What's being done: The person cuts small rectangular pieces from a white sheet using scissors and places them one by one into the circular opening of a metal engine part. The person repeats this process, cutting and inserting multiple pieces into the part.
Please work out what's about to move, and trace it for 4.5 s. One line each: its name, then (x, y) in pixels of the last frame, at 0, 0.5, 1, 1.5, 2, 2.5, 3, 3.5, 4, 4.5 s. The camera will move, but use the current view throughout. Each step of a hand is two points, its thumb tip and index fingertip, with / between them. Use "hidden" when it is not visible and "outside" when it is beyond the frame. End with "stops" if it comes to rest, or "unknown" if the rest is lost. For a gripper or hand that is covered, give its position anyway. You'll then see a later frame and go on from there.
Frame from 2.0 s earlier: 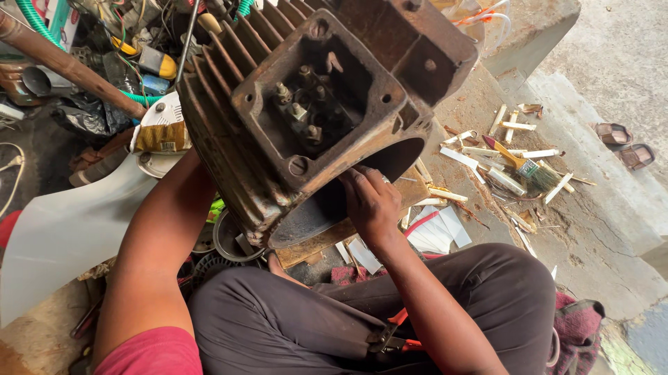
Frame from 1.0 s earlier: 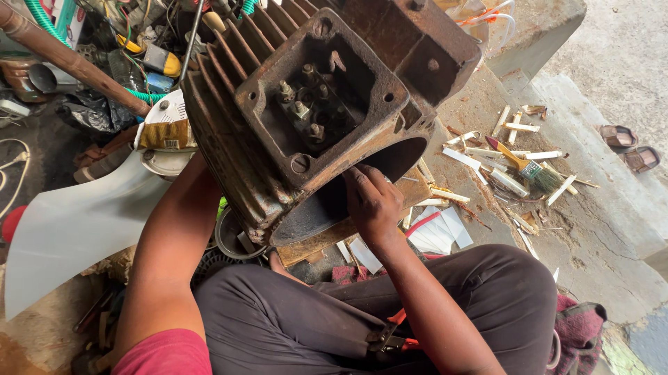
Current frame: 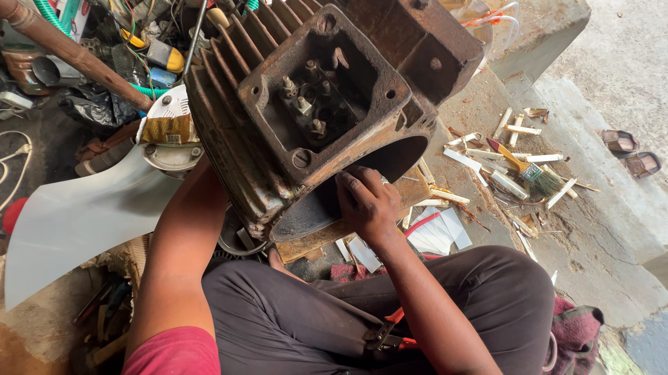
left hand: (276, 75)/(305, 61) (266, 81)/(293, 72) (261, 82)/(287, 76) (267, 67)/(294, 65) (226, 158)/(227, 146) (237, 172)/(230, 160) (249, 190)/(248, 196) (289, 223)/(288, 242) (376, 258)/(378, 243) (401, 258)/(394, 225)
right hand: (340, 179)/(341, 174) (351, 179)/(352, 170) (340, 183)/(339, 173) (371, 182)/(374, 178) (445, 212)/(454, 202) (443, 229)/(460, 207) (457, 206)/(461, 204) (454, 209)/(464, 193) (456, 192)/(464, 181) (450, 223)/(454, 221)

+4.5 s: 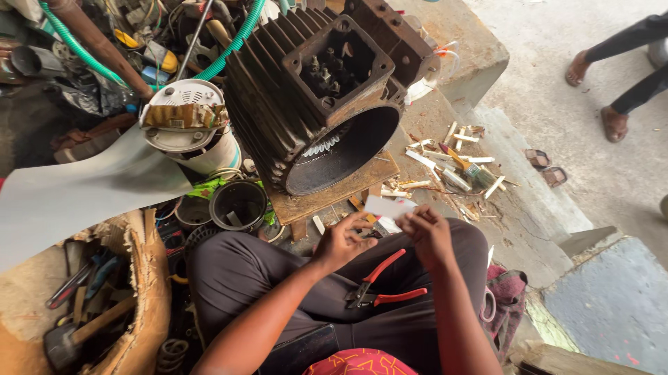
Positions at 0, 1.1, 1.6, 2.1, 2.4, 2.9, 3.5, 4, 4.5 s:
pink-handled scissors: (488, 297) (491, 275) (553, 222) (463, 248) (443, 250) (445, 260) (404, 246) (402, 204) (373, 265)
small white rectangular sheet piece: (388, 207) (351, 217) (346, 210) (359, 217) (359, 217) (356, 216) (375, 242) (370, 217) (342, 197)
left hand: (372, 241)/(366, 216) (349, 219)/(339, 216) (344, 216)/(336, 202) (356, 225)/(353, 211) (358, 226)/(354, 210) (355, 226)/(336, 193) (369, 248)/(363, 244) (366, 231)/(368, 217) (348, 215)/(334, 189)
right hand: (409, 213)/(412, 212) (477, 280)/(492, 281) (516, 251)/(533, 247) (463, 278)/(450, 237) (484, 287)/(443, 240) (445, 269)/(440, 243) (372, 263)/(393, 235) (378, 228)/(388, 202) (365, 294)/(361, 254)

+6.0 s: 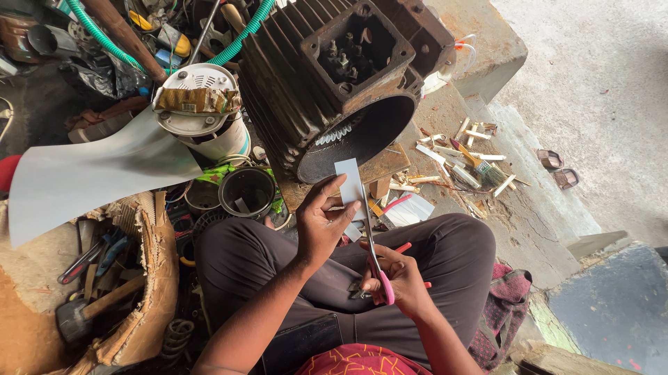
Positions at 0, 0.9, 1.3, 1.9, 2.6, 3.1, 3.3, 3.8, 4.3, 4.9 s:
pink-handled scissors: (373, 253) (380, 246) (386, 244) (416, 254) (458, 284) (490, 306) stops
small white rectangular sheet piece: (351, 189) (364, 203) (371, 213) (354, 199) (367, 209) (377, 217) (373, 220) (373, 222) (371, 222) (360, 211)
left hand: (356, 205)/(345, 176) (369, 220)/(357, 185) (373, 229)/(363, 192) (359, 213)/(336, 174) (369, 206)/(369, 193) (379, 217)/(374, 208) (371, 207)/(371, 197) (368, 205)/(370, 198) (368, 204)/(370, 197) (357, 198)/(359, 194)
right hand: (362, 286)/(360, 244) (365, 274)/(364, 239) (370, 267)/(374, 241) (397, 257)/(418, 234) (478, 283)/(494, 276) (394, 205)/(394, 194) (386, 202)/(384, 197) (379, 207)/(378, 198) (380, 203)/(379, 195) (365, 202)/(366, 195)

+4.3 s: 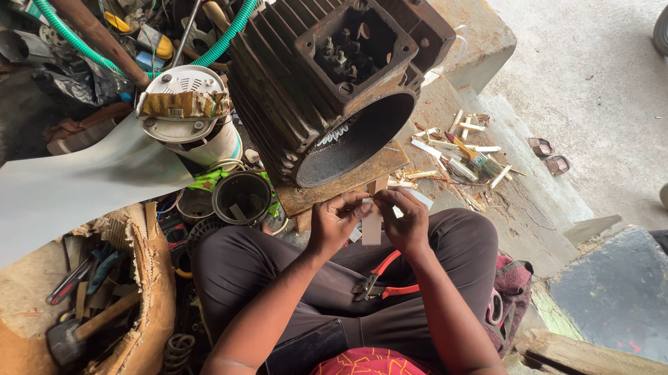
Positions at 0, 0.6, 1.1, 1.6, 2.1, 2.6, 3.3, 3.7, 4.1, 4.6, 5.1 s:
small white rectangular sheet piece: (372, 223) (360, 212) (364, 213) (361, 216) (359, 207) (358, 210) (358, 209) (361, 207) (363, 208) stops
left hand: (368, 205)/(369, 198) (357, 200)/(358, 195) (359, 200)/(360, 196) (359, 200)/(360, 195) (357, 200)/(355, 196) (356, 203)/(357, 201) (349, 203)/(350, 197) (354, 205)/(353, 197) (356, 206)/(354, 200) (348, 196)/(344, 192) (352, 198)/(350, 189)
right hand: (380, 203)/(378, 195) (365, 203)/(365, 196) (367, 203)/(368, 198) (367, 203)/(367, 198) (366, 203)/(366, 199) (367, 205)/(370, 202) (366, 203)/(368, 200) (366, 203)/(364, 197) (374, 207)/(370, 205) (402, 212)/(405, 210) (367, 213)/(368, 199)

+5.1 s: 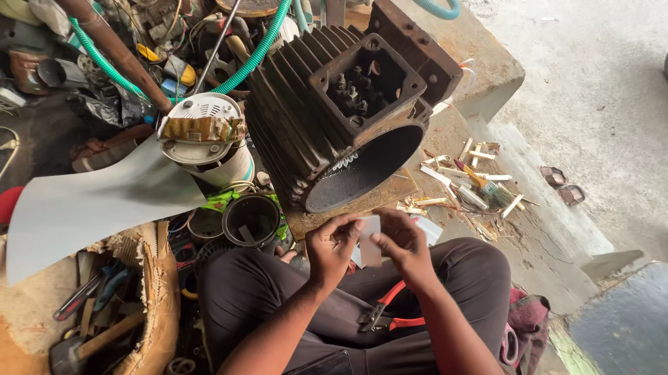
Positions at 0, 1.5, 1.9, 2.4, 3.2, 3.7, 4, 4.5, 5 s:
left hand: (360, 224)/(359, 216) (369, 229)/(372, 226) (370, 231)/(369, 225) (374, 235)/(372, 227) (366, 231)/(365, 224) stops

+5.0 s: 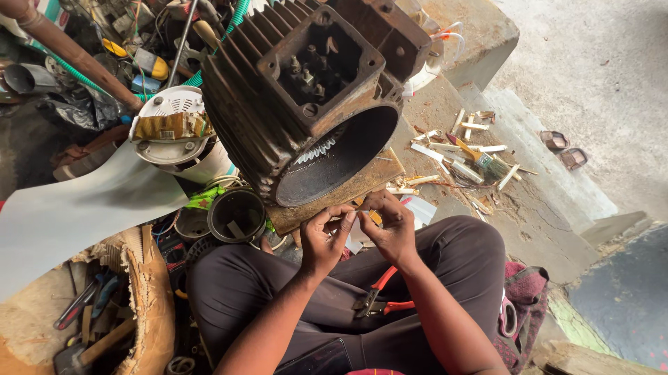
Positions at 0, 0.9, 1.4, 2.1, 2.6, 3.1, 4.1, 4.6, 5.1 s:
pink-handled scissors: (507, 315) (507, 315) (507, 315) (507, 315) (507, 315) (507, 315) (507, 315) (498, 283) (505, 263)
small white rectangular sheet piece: (357, 222) (324, 229) (352, 227) (345, 218) (349, 221) (354, 225) (361, 208) hidden hidden
left hand: (352, 216)/(354, 211) (322, 215)/(325, 210) (345, 220)/(344, 215) (338, 218)/(337, 208) (346, 217)/(345, 212) (347, 220)/(341, 218) (351, 208)/(353, 200) (369, 195)/(374, 188) (378, 191)/(387, 180)
right hand: (359, 217)/(362, 212) (395, 202)/(397, 200) (356, 219)/(360, 215) (355, 218)/(357, 214) (357, 219)/(356, 213) (363, 224)/(362, 220) (370, 212)/(374, 201) (495, 265)/(503, 259) (490, 251)/(497, 250)

